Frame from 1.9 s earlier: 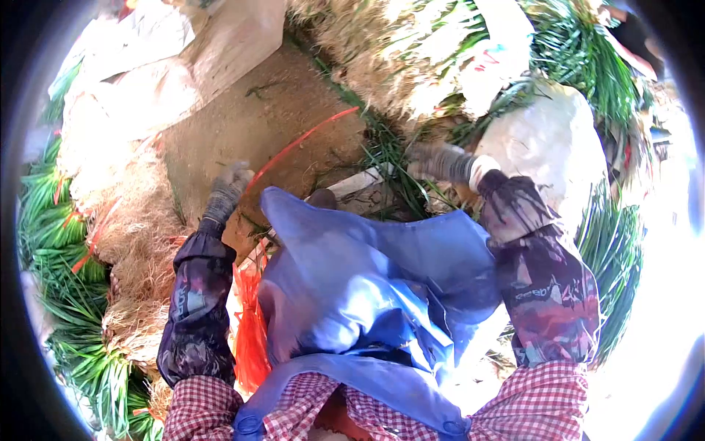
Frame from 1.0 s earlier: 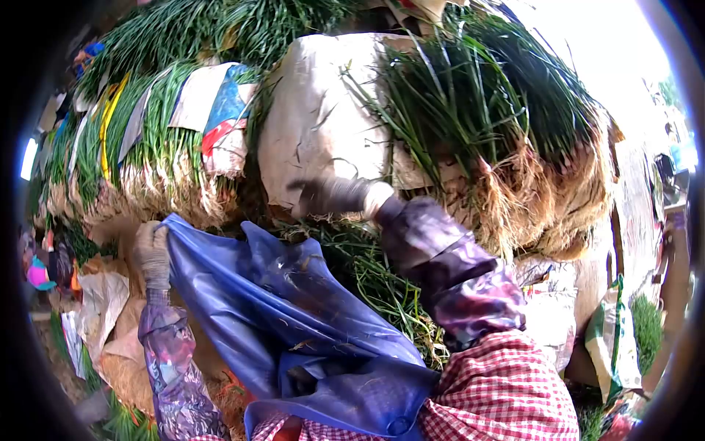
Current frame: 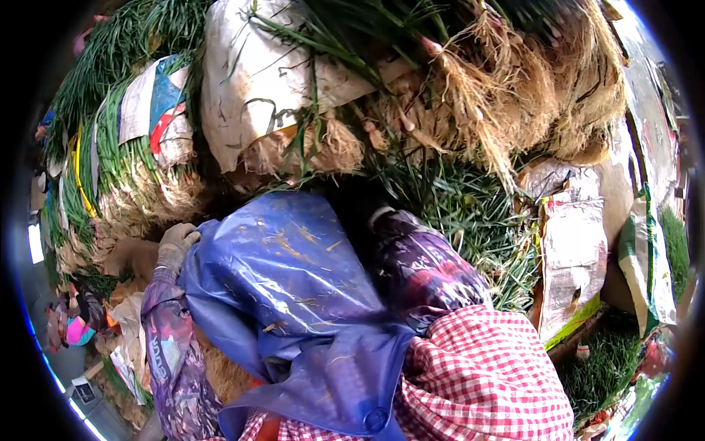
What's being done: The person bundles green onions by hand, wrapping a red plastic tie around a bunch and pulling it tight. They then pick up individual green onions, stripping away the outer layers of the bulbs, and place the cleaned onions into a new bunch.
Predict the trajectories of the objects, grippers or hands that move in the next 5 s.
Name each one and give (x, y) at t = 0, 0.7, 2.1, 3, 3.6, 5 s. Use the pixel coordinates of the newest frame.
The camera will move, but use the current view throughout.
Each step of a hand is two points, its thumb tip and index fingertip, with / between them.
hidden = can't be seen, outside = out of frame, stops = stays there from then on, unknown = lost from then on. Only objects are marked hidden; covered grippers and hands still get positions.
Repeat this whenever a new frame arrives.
bunch of green onions: hidden hidden hidden (394, 5) (296, 124) (321, 165)
left hand: (198, 236)/(194, 231) (206, 214)/(204, 211) (239, 276)/(232, 251) (375, 217)/(386, 197) (307, 171)/(320, 183) (307, 198)/(324, 220)
right hand: (346, 201)/(351, 190) (461, 288)/(463, 284) (369, 233)/(379, 231) (431, 28)/(451, 35) (355, 99)/(354, 98) (339, 172)/(338, 171)

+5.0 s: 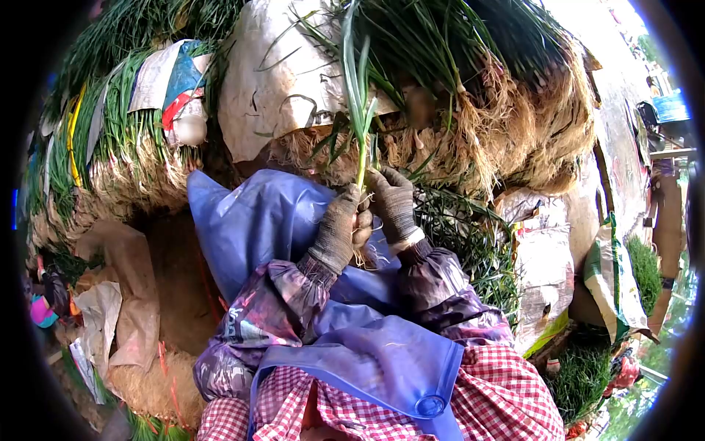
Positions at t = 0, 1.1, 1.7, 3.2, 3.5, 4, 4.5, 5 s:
bunch of green onions: (361, 160) (334, 172) (336, 169) (317, 145) (318, 142) (318, 140) (312, 145) (328, 145)
single green onion: hidden hidden hidden hidden hidden hidden (399, 117) (376, 129)
left hand: (350, 185)/(362, 204) (346, 194)/(371, 195) (350, 192)/(367, 202) (349, 169)/(361, 176) (363, 174)/(361, 196) (348, 170)/(366, 179) (342, 162)/(366, 180) (371, 179)/(368, 183)
right hand: (373, 169)/(369, 169) (375, 154)/(357, 164) (419, 156)/(419, 163) (372, 187)/(375, 188) (373, 117)/(372, 120) (378, 125)/(378, 129) (399, 142)/(407, 138) (372, 135)/(373, 136)

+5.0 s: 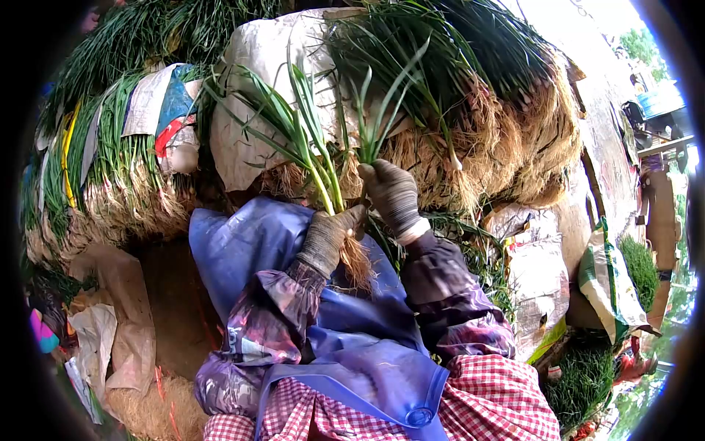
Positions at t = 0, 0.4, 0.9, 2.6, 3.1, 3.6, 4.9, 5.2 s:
bunch of green onions: (319, 176) (308, 178) (316, 181) (316, 175) (309, 175) (304, 173) (313, 178) (319, 179)
single green onion: (447, 138) (447, 138) (357, 180) hidden hidden hidden hidden hidden
single green onion: hidden hidden hidden (415, 129) (344, 163) (344, 159) hidden hidden
left hand: (362, 209)/(360, 212) (339, 203)/(350, 202) (361, 216)/(359, 207) (355, 207)/(356, 198) (353, 210)/(352, 203) (341, 202)/(343, 196) (356, 211)/(357, 212) (358, 213)/(358, 213)
right hand: (362, 165)/(363, 166) (409, 182)/(419, 181) (371, 193)/(370, 194) (423, 152)/(432, 151) (361, 156)/(359, 163) (392, 212)/(401, 211) (370, 176)/(369, 178) (389, 229)/(395, 223)

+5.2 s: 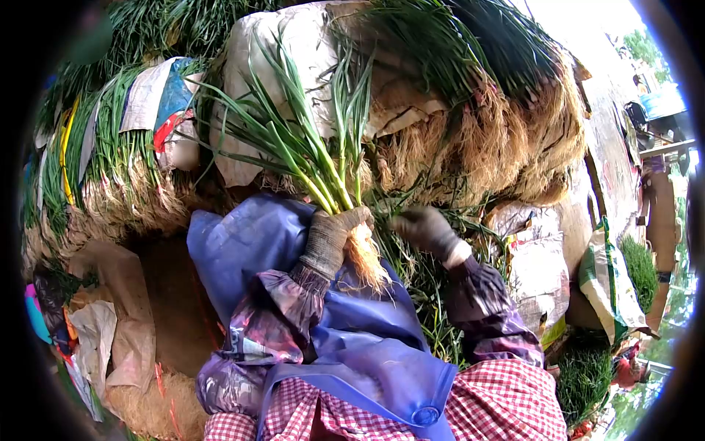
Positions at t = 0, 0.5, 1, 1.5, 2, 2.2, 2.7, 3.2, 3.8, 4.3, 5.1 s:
bunch of green onions: (324, 176) (328, 173) (324, 165) (310, 154) (315, 163) (308, 162) (315, 160) (320, 164) (318, 174) (319, 171) (314, 156)
single green onion: hidden hidden hidden (430, 82) (354, 159) (347, 147) hidden hidden hidden hidden hidden
single green onion: hidden hidden hidden hidden hidden hidden (416, 87) (351, 152) (351, 158) (354, 153) hidden
left hand: (364, 211)/(364, 211) (366, 214)/(365, 217) (359, 205)/(363, 205) (354, 182)/(357, 177) (351, 188)/(356, 189) (344, 194)/(350, 190) (357, 192)/(365, 188) (360, 202)/(362, 207) (352, 204)/(361, 200) (343, 221)/(346, 210) (341, 202)/(355, 181)
right hand: (394, 228)/(400, 221) (408, 157)/(405, 166) (420, 179)/(425, 181) (432, 117)/(440, 120) (367, 197)/(361, 196) (422, 246)/(421, 244) (428, 127)/(438, 129) (347, 153)/(351, 155) (400, 201)/(396, 205) (388, 215)/(376, 196) (455, 200)/(457, 198)

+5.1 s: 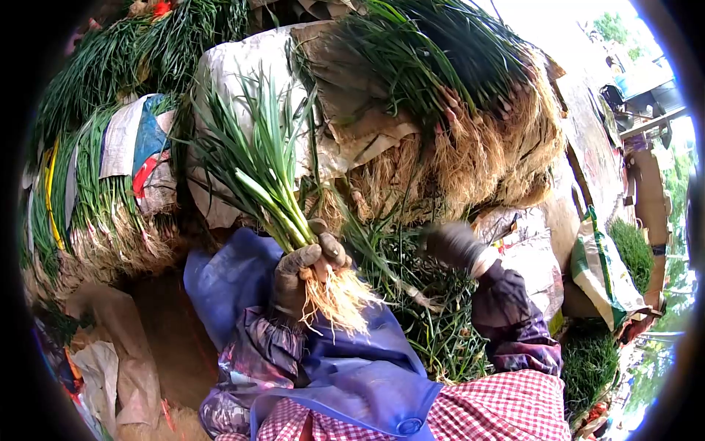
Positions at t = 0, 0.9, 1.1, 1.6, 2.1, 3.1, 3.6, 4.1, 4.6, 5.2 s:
bunch of green onions: (281, 207) (282, 211) (276, 210) (271, 214) (264, 216) (269, 210) (268, 210) (275, 215) (279, 204) (281, 203)
single green onion: hidden (369, 115) (369, 115) (369, 115) (369, 115) (318, 195) (319, 197) (327, 198) (340, 183) (335, 184)
left hand: (311, 252)/(324, 226) (319, 242)/(328, 240) (310, 247)/(317, 236) (291, 259)/(300, 251) (287, 268)/(301, 250) (289, 241)/(303, 220) (286, 244)/(302, 223) (304, 248)/(316, 231) (318, 239)/(330, 240) (318, 234)/(328, 234)
right hand: (431, 224)/(433, 221) (341, 204)/(347, 191) (333, 229)/(345, 226) (329, 226)/(339, 224) (370, 209)/(372, 201) (362, 233)/(365, 218) (364, 260)/(355, 249) (346, 208)/(347, 208) (333, 176)/(335, 177) (343, 179)/(352, 179)

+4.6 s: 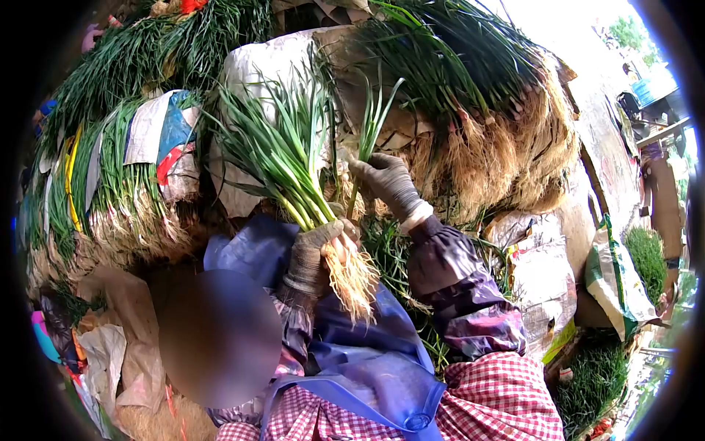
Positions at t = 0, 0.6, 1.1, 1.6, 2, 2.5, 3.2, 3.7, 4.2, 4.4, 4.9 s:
single green onion: (358, 176) (353, 177) (356, 178) (344, 183) hidden hidden hidden hidden hidden hidden hidden
single green onion: hidden hidden hidden hidden (398, 118) (327, 175) (331, 188) (322, 192) hidden hidden hidden
left hand: (335, 223)/(346, 226) (334, 218)/(345, 220) (336, 219)/(346, 220) (327, 216)/(339, 205) (328, 206)/(341, 205) (312, 219)/(328, 201) (309, 225)/(321, 223) (302, 222)/(320, 212) (316, 222)/(333, 220) stops
right hand: (351, 167)/(353, 169) (361, 170)/(369, 171) (357, 165)/(365, 169) (420, 200)/(424, 200) (411, 165)/(413, 169) (343, 194)/(333, 163) (361, 233)/(352, 208) (348, 238)/(355, 228) (358, 219)/(359, 217) (334, 188)/(338, 190) (327, 210)/(329, 207)

